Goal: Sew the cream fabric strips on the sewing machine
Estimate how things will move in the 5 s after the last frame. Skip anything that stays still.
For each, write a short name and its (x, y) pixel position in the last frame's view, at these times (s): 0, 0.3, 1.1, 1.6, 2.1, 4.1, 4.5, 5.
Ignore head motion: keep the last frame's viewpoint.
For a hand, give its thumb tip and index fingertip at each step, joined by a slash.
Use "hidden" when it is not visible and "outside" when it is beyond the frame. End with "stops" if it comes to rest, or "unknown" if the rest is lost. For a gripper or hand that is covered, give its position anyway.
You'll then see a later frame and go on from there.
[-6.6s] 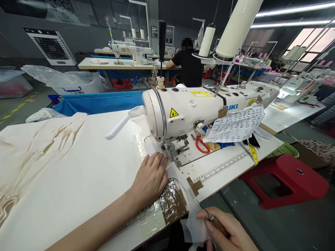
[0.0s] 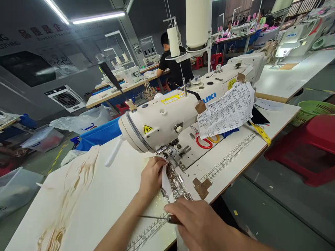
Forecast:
wooden-handled awl: (166, 219) (180, 175) (176, 168) (175, 167) (174, 166) (210, 210) (205, 200) (195, 188)
sheer cream fabric strip: (169, 190) (175, 178) (170, 176) (170, 177) (169, 177) (189, 195) (189, 194) (185, 195)
left hand: (166, 164)/(167, 165) (165, 164)/(166, 166) (164, 165)/(165, 165) (162, 165)/(164, 164) (163, 164)/(163, 167) (165, 174)/(172, 163) (165, 171)/(172, 164) (163, 172)/(173, 164)
right hand: (181, 222)/(165, 215) (185, 185)/(179, 174) (180, 182)/(174, 173) (179, 180)/(173, 172) (178, 181)/(173, 172) (204, 214)/(198, 213) (200, 203)/(195, 200) (193, 191)/(187, 190)

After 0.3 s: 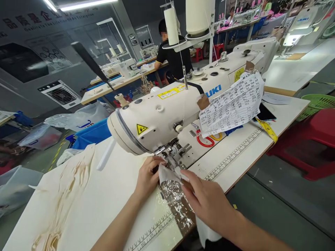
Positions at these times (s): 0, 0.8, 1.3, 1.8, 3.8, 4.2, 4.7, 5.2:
wooden-handled awl: (180, 176) (176, 168) (175, 166) (174, 166) (212, 213) (208, 202) (197, 190) (189, 180)
sheer cream fabric strip: (175, 179) (169, 177) (170, 177) (169, 177) (190, 196) (190, 196) (186, 197) (181, 196)
left hand: (164, 164)/(166, 165) (163, 164)/(164, 165) (161, 165)/(163, 164) (163, 164)/(163, 166) (165, 174)/(172, 162) stops
right hand: (186, 187)/(179, 175) (180, 182)/(174, 173) (180, 180)/(173, 172) (179, 181)/(173, 172) (207, 218)/(199, 215) (202, 206)/(196, 202) (194, 194)/(187, 192) (187, 183)/(182, 184)

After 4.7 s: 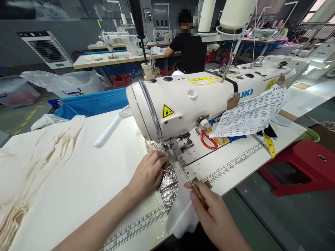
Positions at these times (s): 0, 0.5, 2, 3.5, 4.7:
wooden-handled awl: (195, 188) (187, 177) (174, 161) (174, 160) (173, 157)
sheer cream fabric strip: (182, 193) (177, 192) (163, 175) stops
left hand: (161, 164)/(172, 158) (161, 164)/(170, 158) (158, 152)/(158, 154) (156, 154)/(156, 154) (158, 155)/(158, 152)
right hand: (192, 192)/(184, 188) (186, 180)/(180, 179) (177, 173)/(174, 166) (175, 172)/(170, 167) (175, 172)/(171, 164)

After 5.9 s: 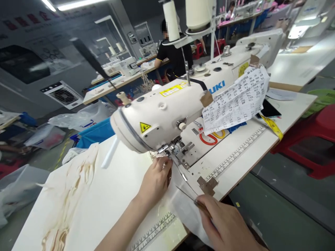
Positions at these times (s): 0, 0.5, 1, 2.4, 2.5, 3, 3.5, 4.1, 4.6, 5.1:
wooden-handled awl: (197, 203) (198, 198) (196, 189) (186, 179) (187, 181) (201, 187) (210, 182) (211, 182) (198, 187) (182, 181)
sheer cream fabric strip: (181, 197) (183, 194) (184, 191) (176, 182) (175, 183) (178, 178) (166, 166) (157, 159) (154, 154) (153, 152)
left hand: (165, 168)/(173, 162) (170, 173)/(175, 160) (173, 174)/(173, 159) (167, 169)/(170, 158) (165, 169)/(169, 158) (176, 176)/(177, 162) (178, 178)/(178, 163) (180, 179)/(180, 164) (177, 172)/(176, 159) (174, 171)/(175, 159)
right hand: (204, 206)/(194, 205) (209, 203)/(195, 192) (205, 192)/(192, 184) (192, 184)/(182, 179) (192, 187)/(183, 182) (204, 189)/(195, 187) (208, 183)/(205, 188) (208, 184)/(201, 182) (195, 188)/(186, 185) (181, 181)/(175, 174)

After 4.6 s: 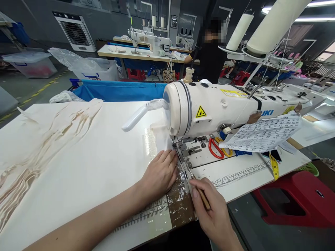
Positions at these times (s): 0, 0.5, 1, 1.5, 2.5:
wooden-handled awl: (200, 191) (181, 178) (178, 168) (183, 176) (186, 181)
sheer cream fabric strip: (163, 141) (162, 138) (161, 136) (163, 136) (160, 129)
left hand: (177, 168)/(179, 156) (174, 165)/(178, 155) (173, 163)/(177, 154) (167, 168)/(172, 159) outside
right hand: (196, 190)/(188, 184) (181, 178)/(176, 169) (182, 178)/(174, 166) (184, 187)/(178, 175) (184, 186)/(184, 175)

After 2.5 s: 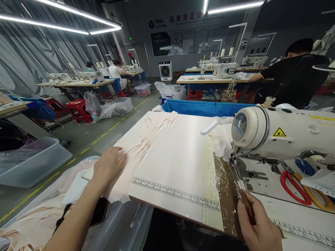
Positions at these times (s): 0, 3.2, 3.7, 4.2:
wooden-handled awl: (243, 198) hidden hidden outside
sheer cream fabric strip: hidden (250, 226) (258, 230) (254, 219)
left hand: (123, 154)/(122, 154) (231, 183)/(233, 172) stops

